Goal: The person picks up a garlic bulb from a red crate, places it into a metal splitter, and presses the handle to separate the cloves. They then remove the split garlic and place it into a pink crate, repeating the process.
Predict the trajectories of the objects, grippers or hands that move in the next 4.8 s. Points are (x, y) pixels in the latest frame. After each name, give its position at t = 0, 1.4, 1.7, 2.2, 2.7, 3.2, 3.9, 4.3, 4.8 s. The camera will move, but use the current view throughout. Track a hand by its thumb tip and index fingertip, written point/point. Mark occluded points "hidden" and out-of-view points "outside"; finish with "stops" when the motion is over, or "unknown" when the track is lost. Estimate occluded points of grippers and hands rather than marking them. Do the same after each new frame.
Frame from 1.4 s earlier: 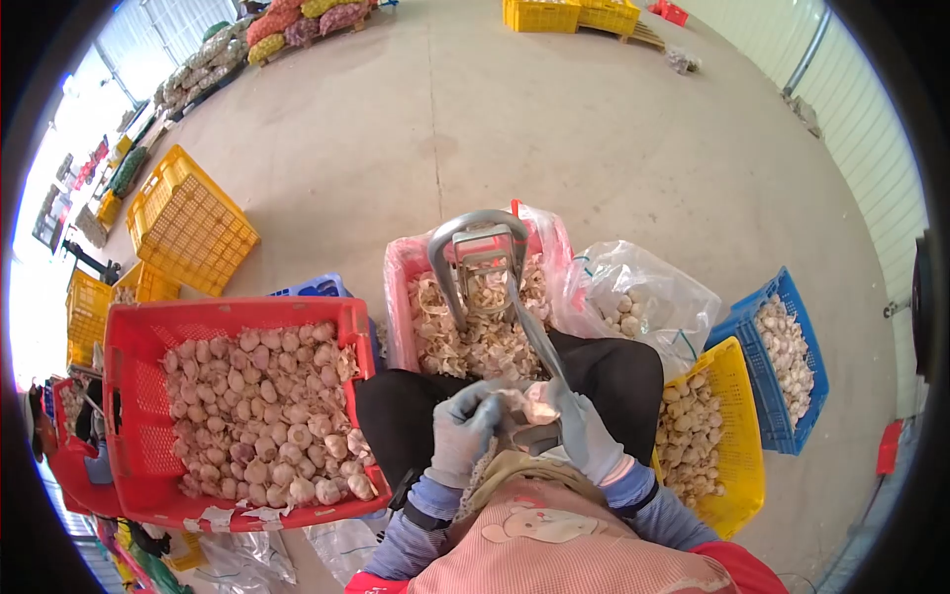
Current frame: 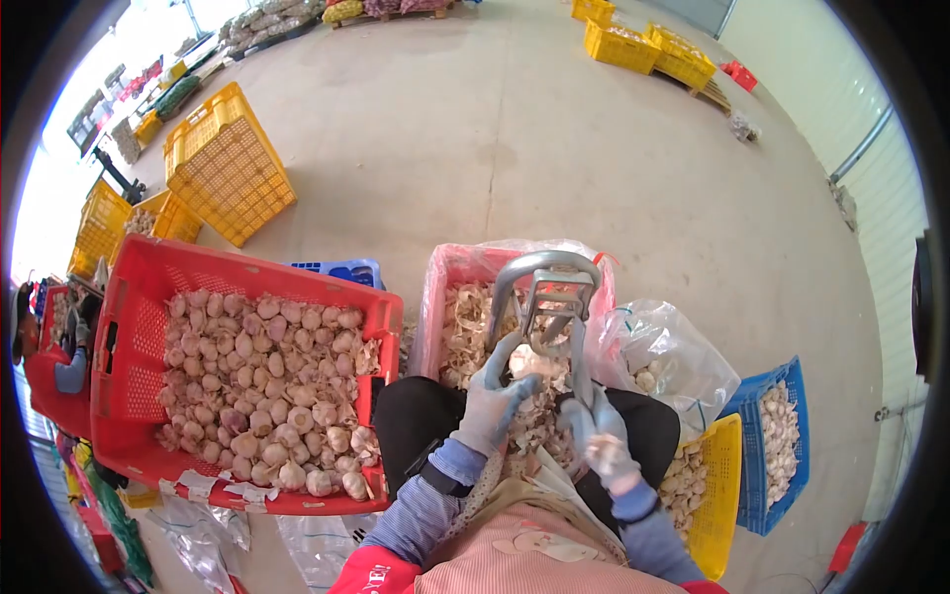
garlic bulb: (531, 364) (689, 385) hidden hidden hidden hidden hidden hidden hidden
garlic bulb: hidden hidden hidden (310, 368) (507, 395) (539, 362) (559, 454) (578, 456) (707, 482)
left hand: (541, 378)/(518, 338) (477, 408)/(481, 395) (232, 392)/(207, 383) (314, 374)/(308, 360) (514, 420)/(482, 357) (546, 380)/(512, 332) (550, 461)/(546, 439) (533, 466)/(526, 436) (347, 402)/(347, 388)
right hand: (571, 408)/(577, 384) (665, 408)/(643, 396) (542, 461)/(530, 452) (567, 454)/(570, 430) (580, 432)/(576, 424) (576, 433)/(583, 423) (561, 475)/(564, 437) (595, 456)/(564, 458) (716, 481)/(724, 468)

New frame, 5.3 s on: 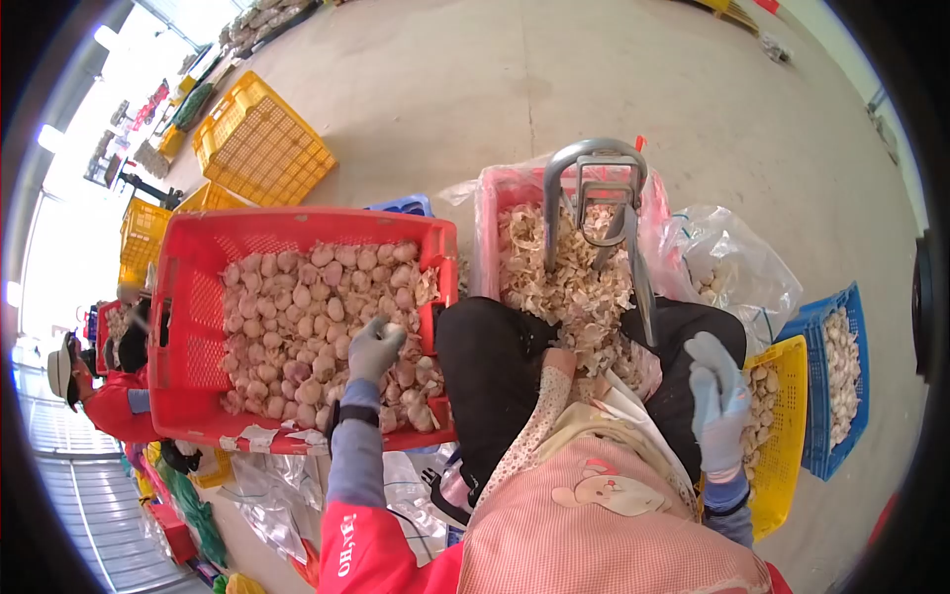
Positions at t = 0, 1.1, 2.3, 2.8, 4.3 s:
metal splitter lever handle: (643, 290) (643, 290) (635, 264) (641, 268) (648, 271)
garlic bulb: hidden (402, 363) (582, 263) (616, 347) (601, 268)
left hand: (400, 332)/(387, 315) (415, 375)/(399, 349) (598, 269)/(580, 246) (621, 365)/(617, 334) (605, 277)/(598, 257)
right hand: (704, 369)/(703, 342) (633, 393)/(624, 372) (629, 296)/(648, 285) (638, 318)/(638, 317) (653, 314)/(642, 315)

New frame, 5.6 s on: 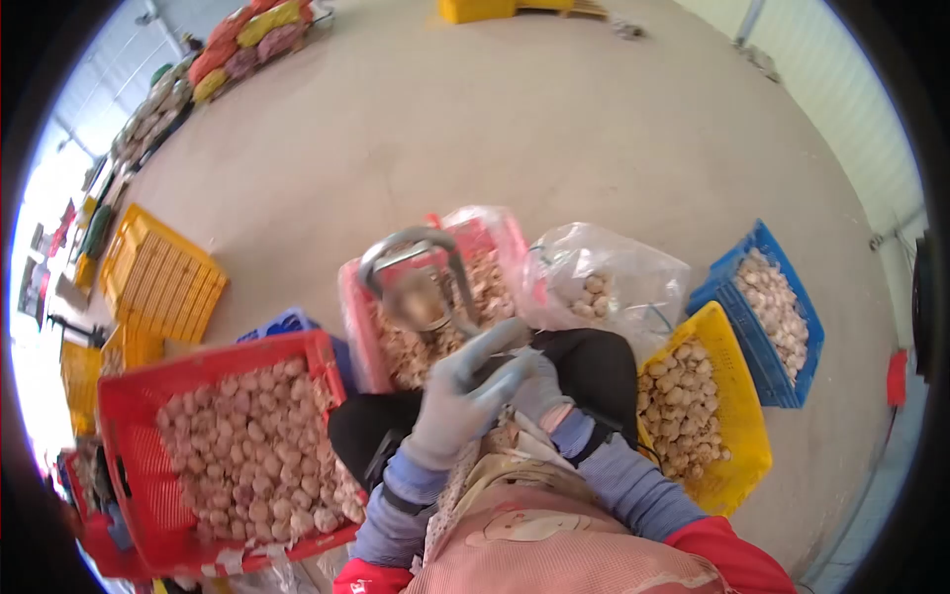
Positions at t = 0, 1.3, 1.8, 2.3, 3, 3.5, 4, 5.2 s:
metal splitter lever handle: (472, 330) (487, 339) (486, 343) (486, 345) (480, 344) (490, 336) (472, 324) (493, 322)
garlic bulb: hidden (406, 390) (436, 349) (433, 346) (404, 376) (424, 352) (589, 300) hidden
left hand: (520, 364)/(517, 328) (407, 407)/(395, 370) (448, 359)/(435, 334) (445, 345)/(440, 339) (391, 384)/(413, 370) (400, 351)/(440, 345) (551, 331)/(507, 275) (254, 434)/(271, 402)
right hand: (483, 368)/(489, 353) (496, 385)/(489, 380) (498, 391)/(492, 382) (494, 388)/(504, 373) (491, 393)/(494, 394) (494, 379)/(510, 354) (507, 353)/(505, 339) (493, 374)/(503, 367)

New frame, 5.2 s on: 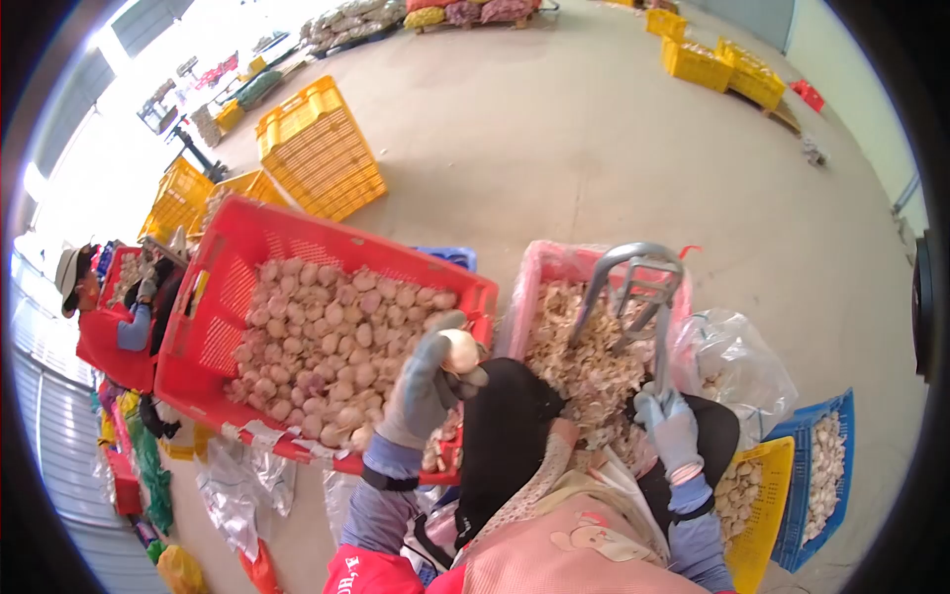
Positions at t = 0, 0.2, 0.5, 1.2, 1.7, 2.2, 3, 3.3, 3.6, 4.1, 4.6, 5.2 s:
metal splitter lever handle: (662, 356) (665, 368) (670, 369) (670, 367) (651, 361) (654, 361) (658, 360) (661, 364) (662, 376) (666, 376) (654, 376) (672, 378)
garlic bulb: (457, 350) (560, 354) (598, 356) (629, 352) (624, 371) hidden hidden hidden hidden hidden hidden hidden
garlic bulb: hidden hidden hidden hidden hidden hidden (382, 381) (551, 371) (609, 364) (632, 356) (625, 355) (618, 366)
left hand: (432, 337)/(457, 318) (539, 369)/(558, 322) (604, 379)/(598, 333) (635, 365)/(621, 346) (631, 387)/(617, 360) (611, 417)/(614, 385) (393, 389)/(390, 368) (551, 398)/(544, 344) (600, 383)/(594, 336) (638, 366)/(603, 310) (625, 352)/(603, 318) (617, 375)/(602, 338)
right hand: (644, 398)/(648, 397) (655, 410)/(650, 410) (665, 416)/(657, 418) (668, 422)/(664, 416) (636, 389)/(650, 392) (640, 392)/(650, 395) (639, 390)/(646, 394) (645, 407)/(647, 408) (648, 417)/(653, 414) (661, 427)/(655, 420) (639, 410)/(655, 397) (663, 430)/(662, 428)

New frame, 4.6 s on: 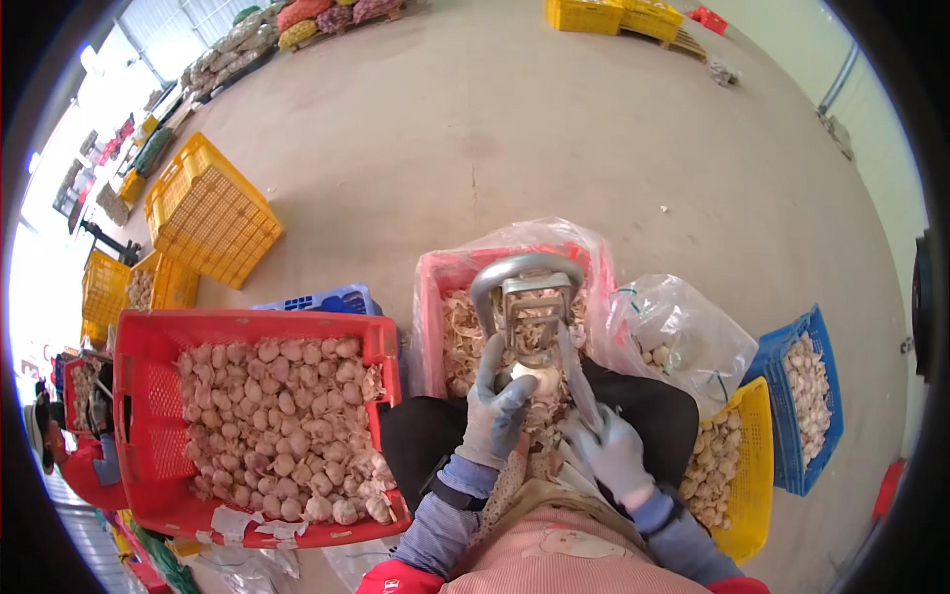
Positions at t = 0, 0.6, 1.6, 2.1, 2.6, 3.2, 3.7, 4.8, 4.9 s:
metal splitter lever handle: (579, 386) (593, 400) (590, 399) (577, 385) (595, 397) (586, 398) (575, 378) (576, 372) (585, 387)
garlic bulb: (534, 380) (525, 400) (529, 379) (528, 382) (527, 382) (532, 385) (541, 397) (514, 418) (514, 406)
left hand: (530, 384)/(504, 339) (523, 416)/(502, 369) (534, 390)/(513, 364) (531, 392)/(512, 362) (528, 389)/(509, 365) (526, 388)/(513, 367) (526, 402)/(527, 378) (521, 433)/(507, 387) (522, 424)/(504, 380)
right hand: (569, 430)/(586, 407) (593, 460)/(594, 453) (599, 462)/(600, 444) (571, 430)/(589, 420) (597, 467)/(600, 450) (584, 461)/(603, 439) (578, 420)/(595, 385) (571, 411)/(592, 380) (579, 416)/(580, 404)

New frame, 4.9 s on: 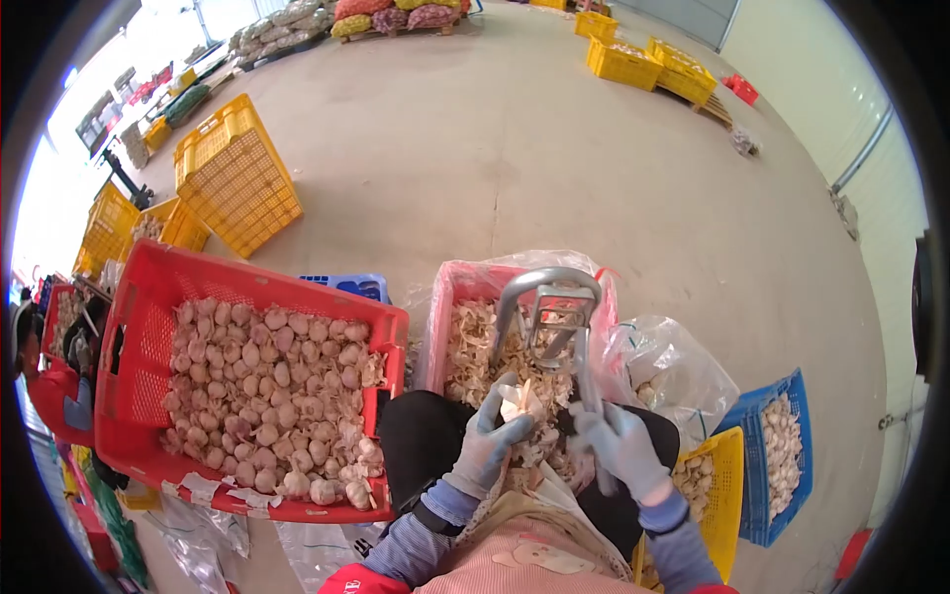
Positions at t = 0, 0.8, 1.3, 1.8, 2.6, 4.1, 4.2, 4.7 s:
garlic bulb: (521, 404) (561, 450) (584, 466) (686, 397) hidden hidden hidden hidden
garlic bulb: hidden hidden hidden hidden hidden (551, 379) (550, 379) (548, 419)
left hand: (529, 420)/(513, 381) (561, 472)/(559, 426) (532, 447)/(536, 438) (407, 379)/(391, 354) (337, 504)/(323, 483) (543, 390)/(553, 372) (541, 388)/(553, 371) (550, 442)/(544, 400)
right hand: (584, 416)/(580, 411) (576, 454)/(565, 443) (601, 464)/(583, 445) (686, 411)/(697, 398) (653, 409)/(661, 398) (596, 448)/(589, 443) (587, 450)/(588, 436) (580, 448)/(600, 411)

